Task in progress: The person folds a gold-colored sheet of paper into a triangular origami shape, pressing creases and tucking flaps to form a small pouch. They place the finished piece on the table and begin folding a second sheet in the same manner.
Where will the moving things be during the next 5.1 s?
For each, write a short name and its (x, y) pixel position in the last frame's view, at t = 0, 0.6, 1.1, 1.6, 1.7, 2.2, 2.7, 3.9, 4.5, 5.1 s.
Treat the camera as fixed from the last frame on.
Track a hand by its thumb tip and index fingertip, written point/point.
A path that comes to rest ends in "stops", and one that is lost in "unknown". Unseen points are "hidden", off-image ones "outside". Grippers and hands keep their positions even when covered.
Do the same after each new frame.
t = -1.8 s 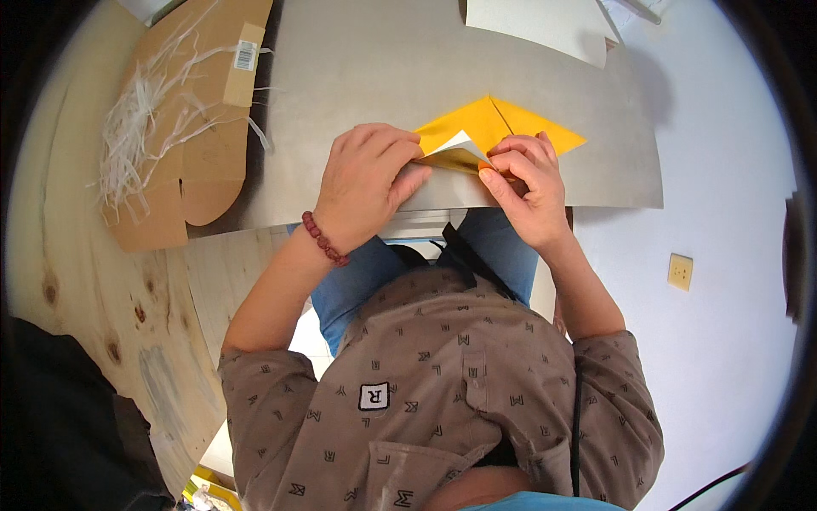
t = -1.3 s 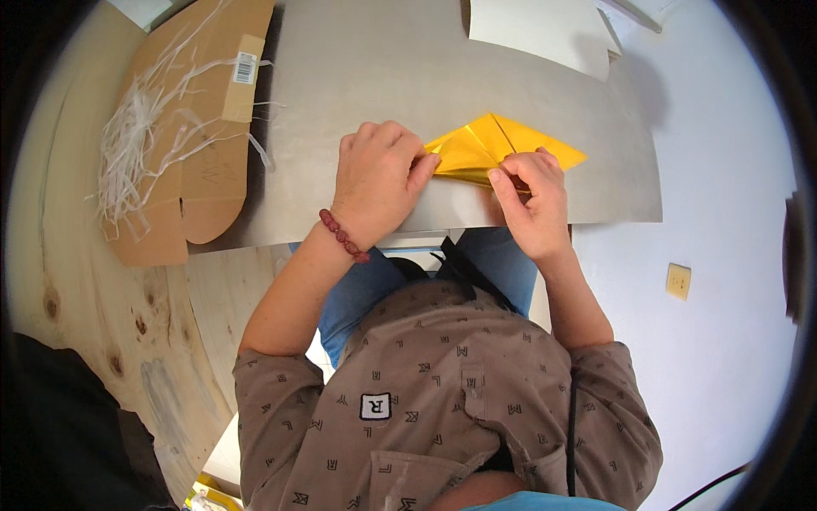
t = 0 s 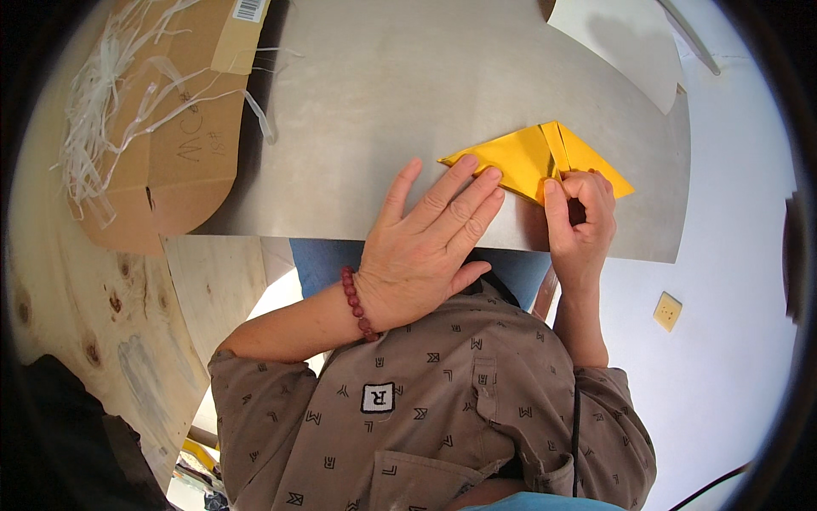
folded gold paper: (537, 160) (543, 159) (543, 161) (541, 160) (542, 161) (540, 161) (537, 160) (547, 162) (526, 214) (531, 152)
left hand: (472, 268)/(496, 193) (468, 267)/(495, 187) (473, 271)/(485, 177) (474, 262)/(482, 172) (473, 261)/(480, 172) (471, 258)/(481, 174) (470, 249)/(481, 171) (473, 229)/(493, 173) (450, 228)/(466, 220) (490, 144)/(499, 100)
right hand: (547, 185)/(562, 199) (541, 184)/(558, 201) (537, 186)/(556, 205) (536, 184)/(555, 203) (537, 182)/(555, 202) (536, 182)/(557, 198) (539, 185)/(550, 152) (614, 239)/(639, 198) (556, 242)/(557, 220) (576, 143)/(571, 114)

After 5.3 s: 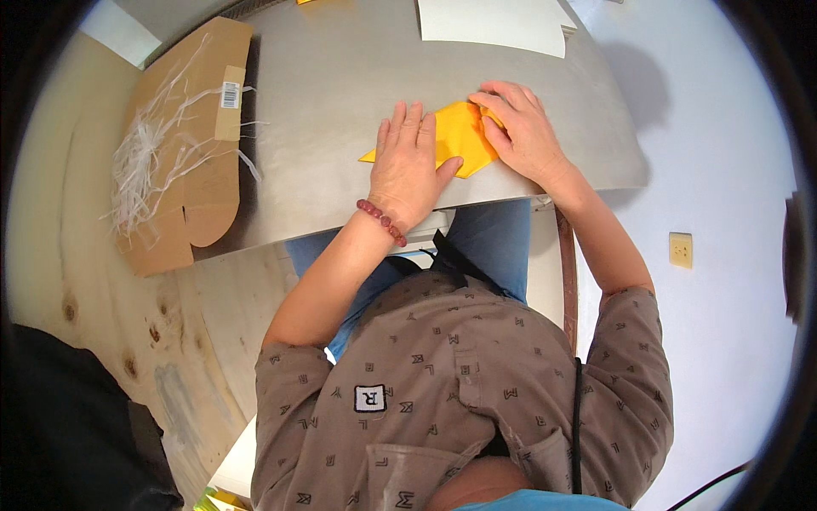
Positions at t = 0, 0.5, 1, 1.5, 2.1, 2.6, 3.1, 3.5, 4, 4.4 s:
folded gold paper: (457, 138) (462, 139) (448, 144) (455, 147) (448, 145) (453, 140) (446, 137) (439, 131) stops
left hand: (453, 160)/(427, 113) (460, 171)/(425, 114) (465, 172)/(426, 113) (458, 176)/(443, 121) (377, 188)/(372, 152) (399, 177)/(399, 152) (421, 205)/(421, 171) (439, 214)/(442, 180) (435, 215)/(444, 180) (445, 210)/(449, 182)
right hand: (484, 123)/(476, 97) (507, 144)/(531, 88) (467, 136)/(455, 113) (462, 133)/(452, 108) (462, 132)/(451, 108) (482, 170)/(469, 150) (462, 123)/(456, 105) (458, 115)/(448, 94) (472, 115)/(448, 91) (465, 114)/(443, 83)

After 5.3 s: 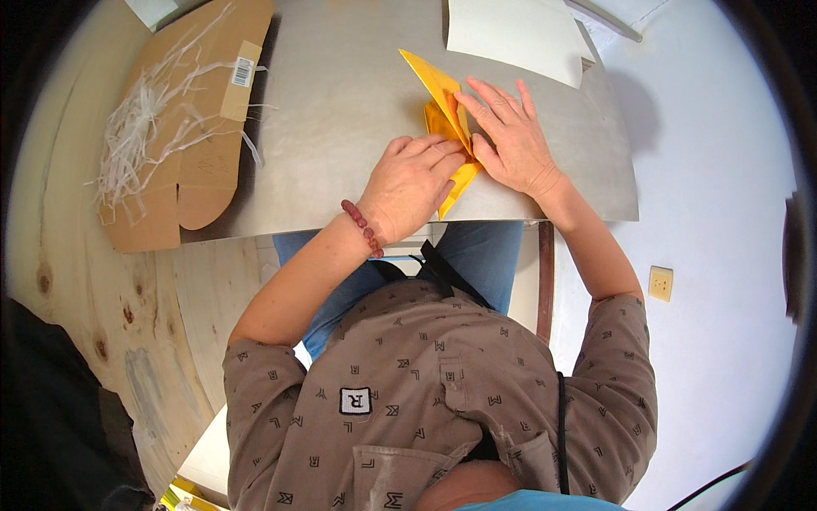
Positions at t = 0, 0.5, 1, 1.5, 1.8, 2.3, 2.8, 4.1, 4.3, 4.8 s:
folded gold paper: (456, 132) (459, 129) (457, 131) (444, 137) (442, 136) stops
left hand: (449, 180)/(463, 156) (446, 180)/(461, 155) (445, 181)/(450, 156) (436, 195)/(441, 160) (438, 195)/(438, 162) (438, 196)/(438, 163) (439, 197)/(438, 162) (436, 196)/(436, 165) stops
right hand: (483, 134)/(455, 96) (484, 131)/(454, 112) (472, 127)/(454, 102) (460, 132)/(453, 107) (455, 131)/(451, 107) (452, 132)/(450, 108) (449, 133)/(448, 109) stops

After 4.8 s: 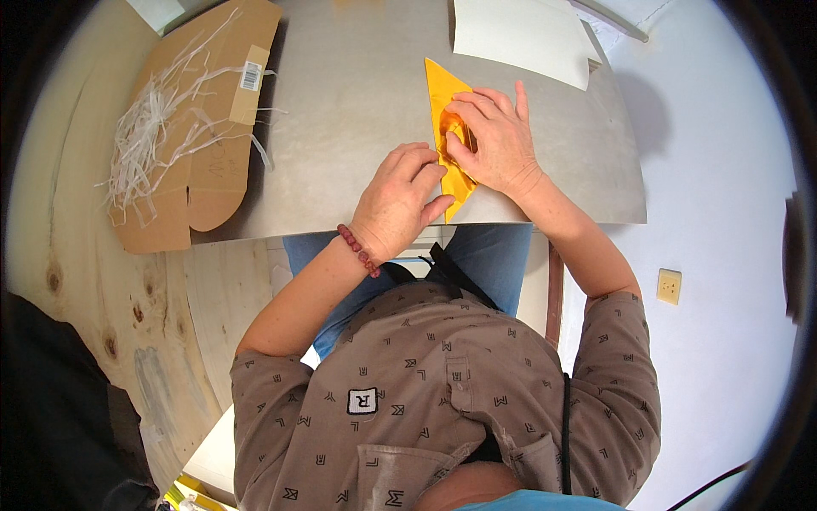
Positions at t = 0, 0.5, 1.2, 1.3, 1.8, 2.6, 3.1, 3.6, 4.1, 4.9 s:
folded gold paper: (447, 134) (445, 137) (447, 134) (448, 132) (452, 139) (453, 136) (454, 144) (454, 169) (454, 165) (458, 159)
left hand: (443, 200)/(440, 172) (422, 135)/(427, 110) (437, 136)/(434, 106) (439, 139)/(438, 102) (437, 143)/(442, 100) (437, 143)/(445, 98) (436, 140)/(441, 95) (436, 174)/(441, 124) (443, 203)/(448, 130) (448, 190)/(446, 136)
right hand: (452, 136)/(454, 111) (451, 136)/(453, 112) (452, 139)/(454, 115) (452, 139)/(454, 113) (460, 149)/(457, 110) (464, 130)/(457, 94) (481, 197)/(472, 157) (477, 236)/(472, 206) (476, 222)/(479, 207) (491, 213)/(498, 207)

